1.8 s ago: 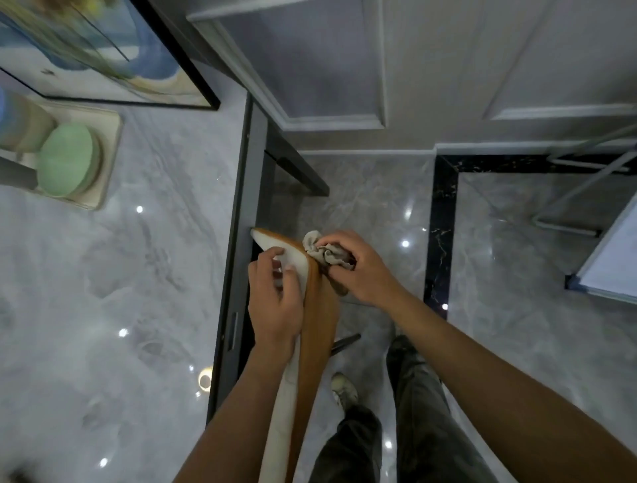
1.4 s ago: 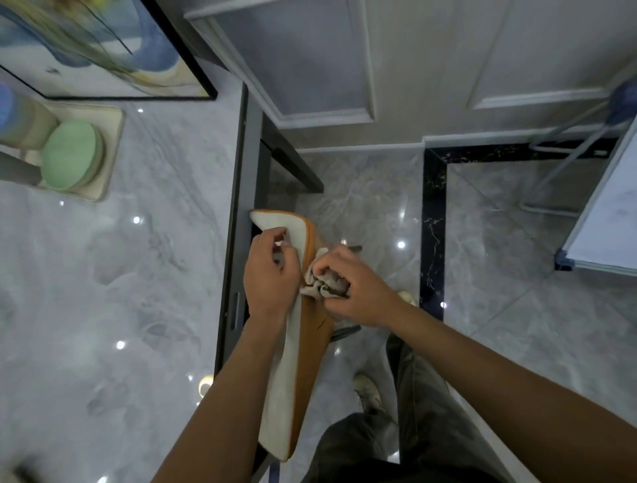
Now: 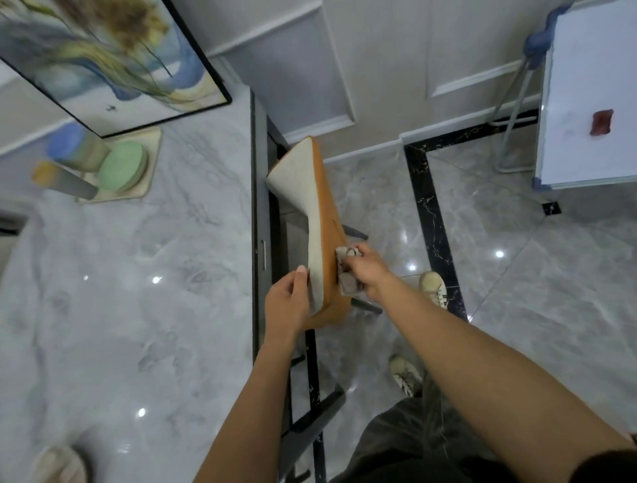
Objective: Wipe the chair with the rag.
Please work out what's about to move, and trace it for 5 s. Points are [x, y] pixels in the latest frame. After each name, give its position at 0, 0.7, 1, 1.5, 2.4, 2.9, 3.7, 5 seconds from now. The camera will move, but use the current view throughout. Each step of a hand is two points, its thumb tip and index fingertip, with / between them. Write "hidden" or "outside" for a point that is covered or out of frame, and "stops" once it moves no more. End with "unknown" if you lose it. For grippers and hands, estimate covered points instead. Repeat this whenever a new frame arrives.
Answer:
beige rag: [347, 270] [352, 306] [345, 304] [316, 333] [267, 392] outside outside outside
left hand: [299, 267]/[313, 282] [275, 272]/[310, 278] [266, 291]/[304, 301] [245, 394]/[268, 390] outside outside outside outside
right hand: [342, 260]/[342, 254] [353, 303]/[350, 295] [342, 304]/[338, 295] [317, 327]/[315, 315] [268, 394]/[258, 373] outside outside outside

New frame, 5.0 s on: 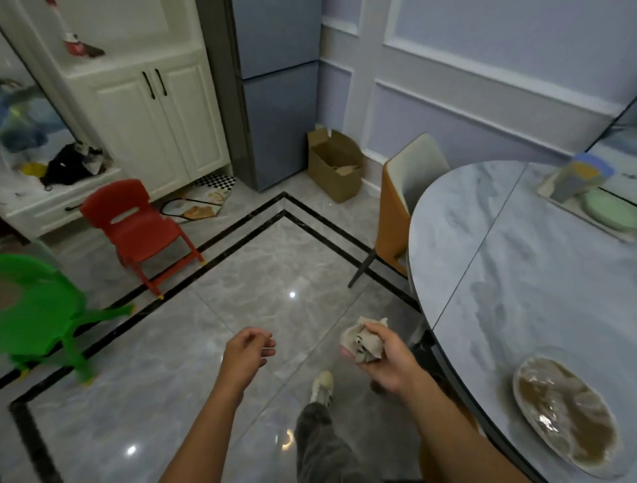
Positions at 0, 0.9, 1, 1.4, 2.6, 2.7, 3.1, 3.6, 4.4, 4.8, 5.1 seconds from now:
beige rag: [363, 340] [420, 194] [423, 190] [409, 189] [436, 152] [448, 154] [441, 141] [419, 135] [448, 157] [444, 168] [428, 152]
left hand: [267, 336]/[272, 340] [344, 181]/[345, 184] [352, 172]/[353, 175] [384, 147]/[386, 150] [400, 134]/[400, 149] [404, 132]/[405, 143] [415, 122]/[420, 136] [403, 128]/[412, 143] [414, 147]/[421, 154] [414, 159]/[421, 167] [406, 160]/[411, 170]
right hand: [361, 326]/[356, 325] [416, 189]/[431, 192] [418, 186]/[432, 186] [404, 187]/[413, 189] [437, 149]/[441, 153] [447, 152]/[452, 155] [439, 141]/[444, 140] [415, 138]/[416, 132] [446, 161]/[450, 154] [443, 168]/[443, 167] [428, 151]/[427, 151]

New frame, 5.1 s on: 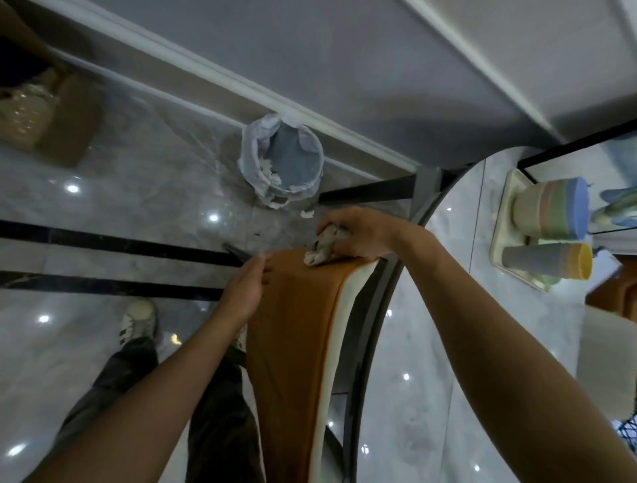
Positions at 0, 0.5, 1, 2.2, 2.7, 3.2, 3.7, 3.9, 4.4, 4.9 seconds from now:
beige rag: [324, 245] [275, 304] [261, 417] outside outside outside [247, 407] [222, 404] [250, 369] outside
left hand: [261, 247]/[278, 255] [209, 264]/[237, 277] [182, 319]/[214, 323] outside outside outside [283, 436]/[270, 446] [278, 412]/[255, 436] [270, 403]/[325, 392] [268, 469]/[285, 450]
right hand: [326, 248]/[318, 230] [280, 305]/[259, 275] [253, 396]/[236, 372] outside outside/[317, 482] outside [238, 427]/[246, 418] [218, 409]/[219, 418] [251, 387]/[258, 365] outside

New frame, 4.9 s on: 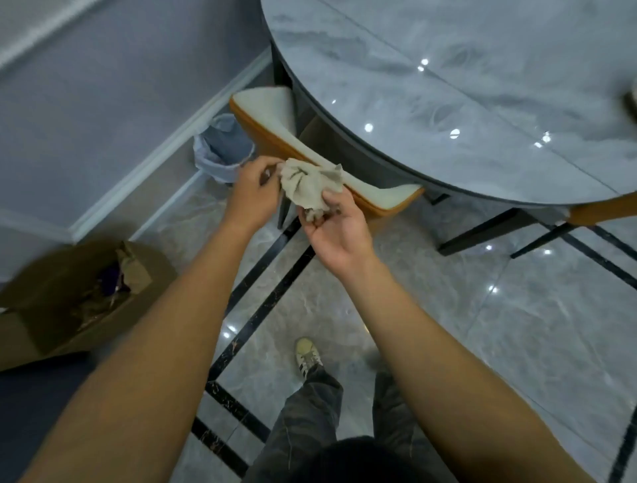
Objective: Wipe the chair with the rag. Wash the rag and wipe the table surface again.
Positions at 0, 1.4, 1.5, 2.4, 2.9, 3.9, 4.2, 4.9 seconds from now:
beige rag: [311, 185] outside outside outside outside outside outside outside
left hand: [278, 173]/[286, 167] [619, 137]/[576, 177] outside/[599, 163] outside outside outside outside outside
right hand: [319, 193]/[319, 177] outside outside outside outside outside outside outside

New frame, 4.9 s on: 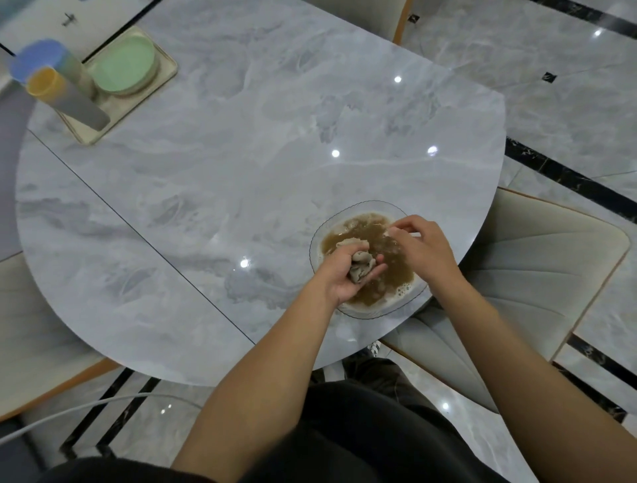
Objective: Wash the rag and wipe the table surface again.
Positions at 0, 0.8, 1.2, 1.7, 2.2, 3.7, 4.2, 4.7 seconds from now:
beige rag: [359, 263] [367, 260] [371, 253] [380, 261] [369, 254] [371, 246] [379, 241] [383, 260]
left hand: [370, 250]/[370, 250] [376, 242]/[384, 248] [379, 230]/[383, 235] [398, 244]/[401, 239] [386, 218]/[385, 242] [367, 216]/[386, 230] [397, 248]/[388, 225] [311, 229]/[314, 223]
right hand: [390, 226]/[388, 229] [399, 224]/[400, 226] [408, 219]/[405, 219] [418, 213]/[412, 212] [423, 214]/[417, 213] [417, 240]/[410, 237] [389, 227]/[374, 224] [368, 241]/[363, 236]

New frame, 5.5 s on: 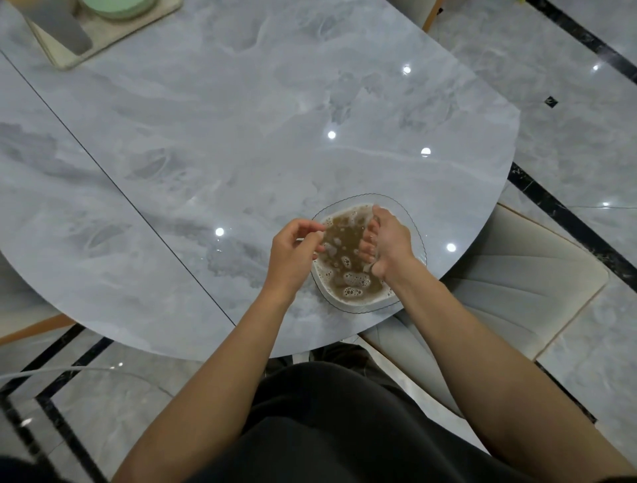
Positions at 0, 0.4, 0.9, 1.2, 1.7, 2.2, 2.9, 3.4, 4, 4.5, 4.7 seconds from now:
beige rag: [378, 244] [376, 243] [365, 240] [373, 242] [374, 253] [370, 257] [371, 255] [367, 250] [367, 247] stops
left hand: [317, 236]/[322, 233] [307, 232]/[312, 230] [260, 228]/[266, 226] [268, 242]/[275, 240] [290, 252]/[298, 251] [279, 254]/[292, 252] [269, 269]/[289, 258] [277, 256]/[290, 254] [292, 248]/[302, 247] [316, 237]/[324, 236] [323, 237]/[330, 236]
right hand: [375, 209]/[376, 232] [373, 210]/[376, 228] [357, 215]/[365, 219] [355, 247]/[363, 220] [366, 211]/[367, 240] [367, 218]/[361, 235] [372, 214]/[378, 241] [366, 218]/[373, 238] [370, 225]/[358, 226] [373, 235]/[363, 227] [375, 229]/[373, 218]

